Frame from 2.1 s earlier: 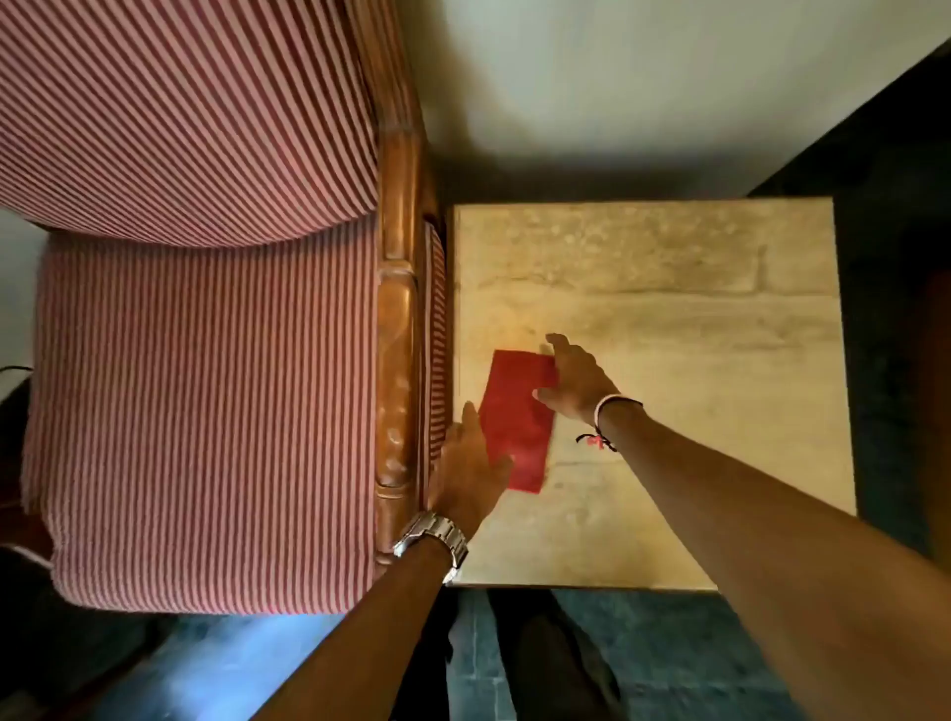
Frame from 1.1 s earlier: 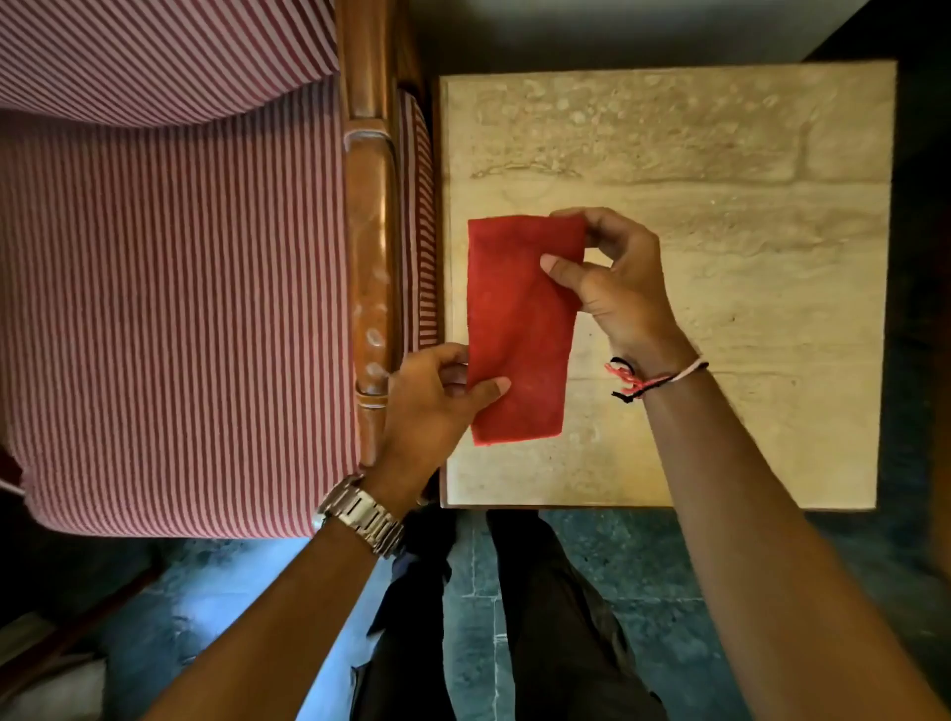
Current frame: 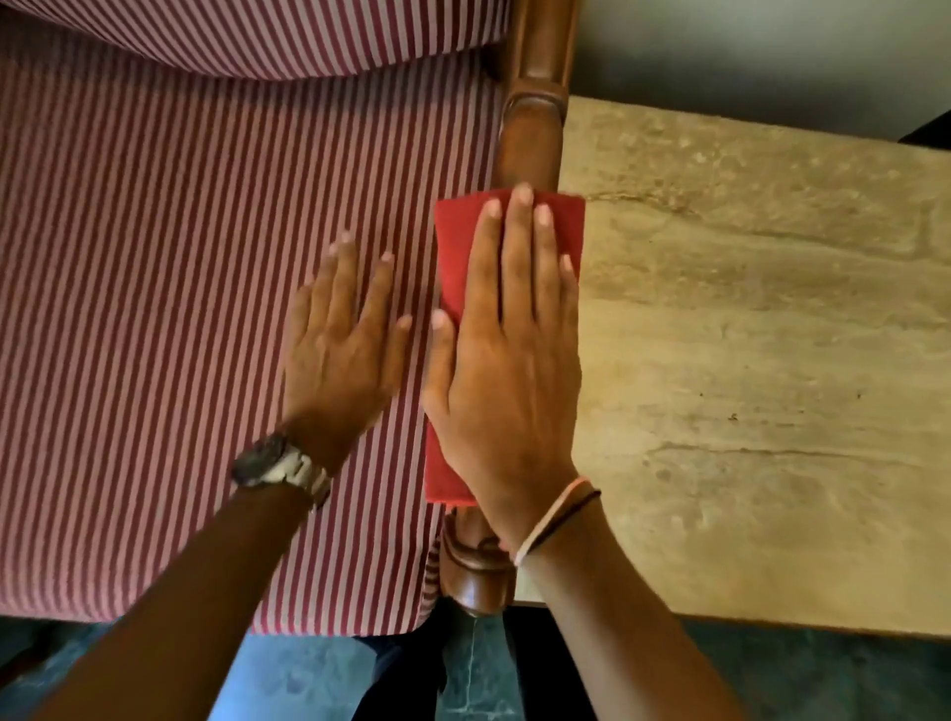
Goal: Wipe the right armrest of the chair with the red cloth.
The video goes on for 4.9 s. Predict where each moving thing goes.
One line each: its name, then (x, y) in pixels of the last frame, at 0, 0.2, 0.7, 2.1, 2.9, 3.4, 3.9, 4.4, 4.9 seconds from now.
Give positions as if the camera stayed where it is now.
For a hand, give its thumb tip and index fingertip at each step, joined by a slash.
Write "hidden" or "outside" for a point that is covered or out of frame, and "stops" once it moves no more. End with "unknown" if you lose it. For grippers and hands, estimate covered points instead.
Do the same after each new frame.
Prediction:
red cloth: (502, 348) (522, 221) (518, 189) (514, 241) (496, 385) (502, 347) (514, 274) (510, 287) (492, 196)
left hand: (402, 322)/(375, 261) (417, 332)/(386, 263) (409, 322)/(381, 263) (399, 331)/(381, 271) (400, 327)/(381, 269) (398, 328)/(380, 269) (398, 331)/(379, 272) (399, 328)/(381, 271) (451, 258)/(470, 264)
right hand: (451, 303)/(507, 208) (480, 179)/(548, 89) (486, 157)/(538, 62) (475, 215)/(535, 114) (459, 364)/(502, 260) (462, 326)/(509, 226) (466, 247)/(508, 158) (461, 263)/(516, 168) (556, 108)/(526, 131)

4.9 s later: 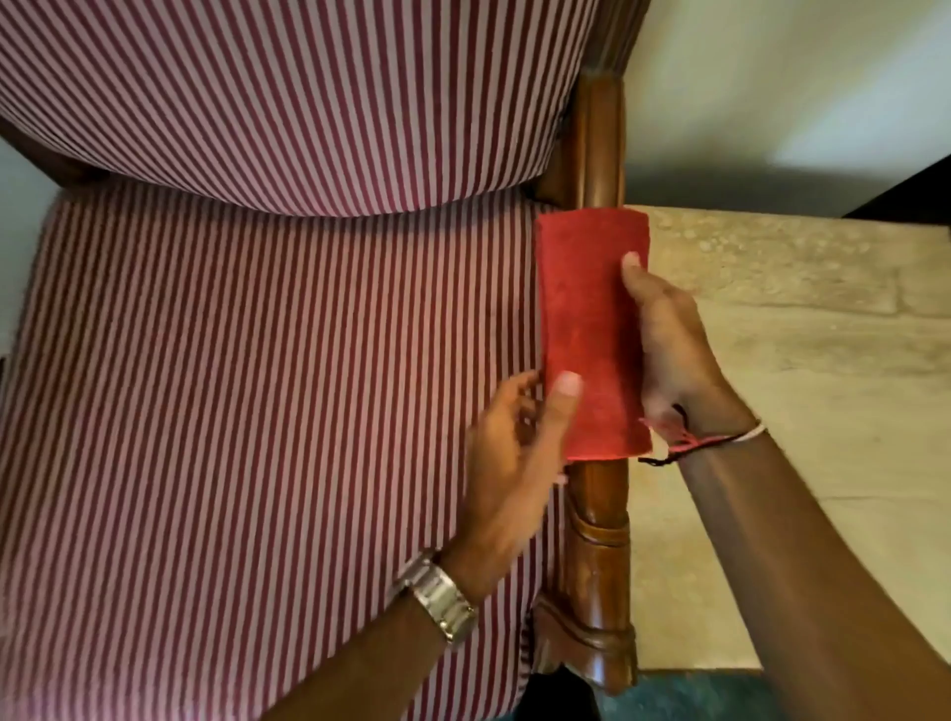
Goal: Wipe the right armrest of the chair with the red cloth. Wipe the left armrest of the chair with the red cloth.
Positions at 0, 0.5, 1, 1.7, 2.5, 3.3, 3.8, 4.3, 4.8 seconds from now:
red cloth: (594, 334) (454, 285) outside outside outside outside outside outside outside
left hand: (573, 388)/(569, 381) (413, 351)/(424, 356) outside outside outside outside outside outside outside
right hand: (623, 255)/(593, 266) (477, 189)/(484, 190) outside (65, 385)/(106, 328) (126, 418)/(151, 356) stops

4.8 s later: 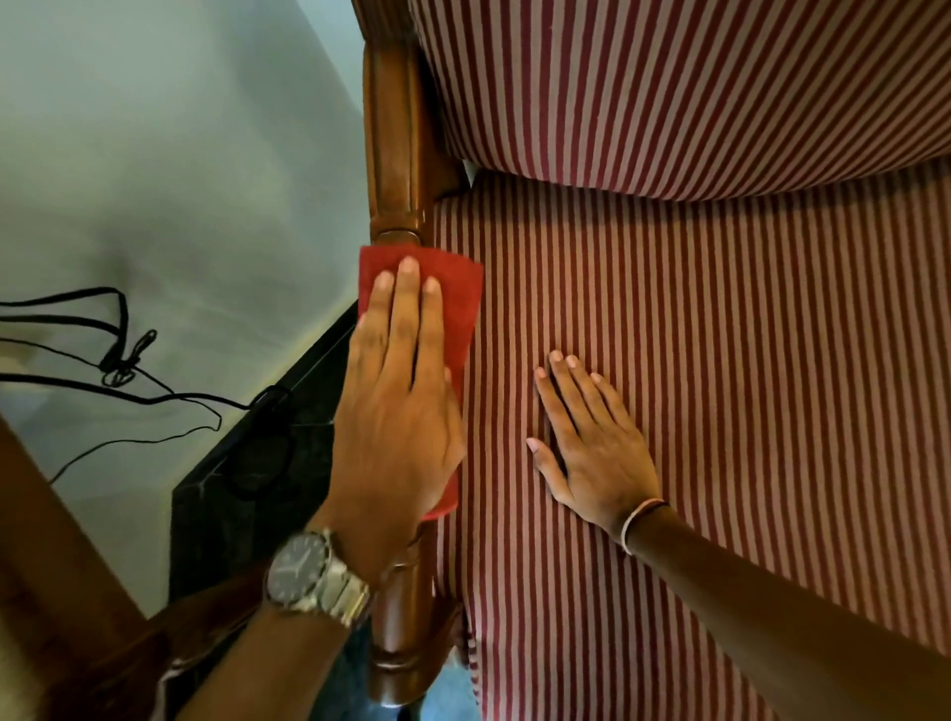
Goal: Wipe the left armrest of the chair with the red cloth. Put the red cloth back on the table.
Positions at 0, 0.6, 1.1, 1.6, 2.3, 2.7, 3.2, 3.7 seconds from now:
red cloth: (413, 382) (409, 350) (411, 412) (409, 414) (450, 408) (935, 453) outside outside
left hand: (440, 365)/(416, 283) (438, 341)/(401, 262) (447, 401)/(419, 321) (443, 400)/(407, 320) (453, 480)/(416, 449) outside/(855, 495) outside outside
right hand: (535, 432)/(549, 368) (534, 434)/(548, 369) (534, 435)/(548, 370) (532, 442)/(545, 373) (468, 322)/(453, 309) outside outside outside

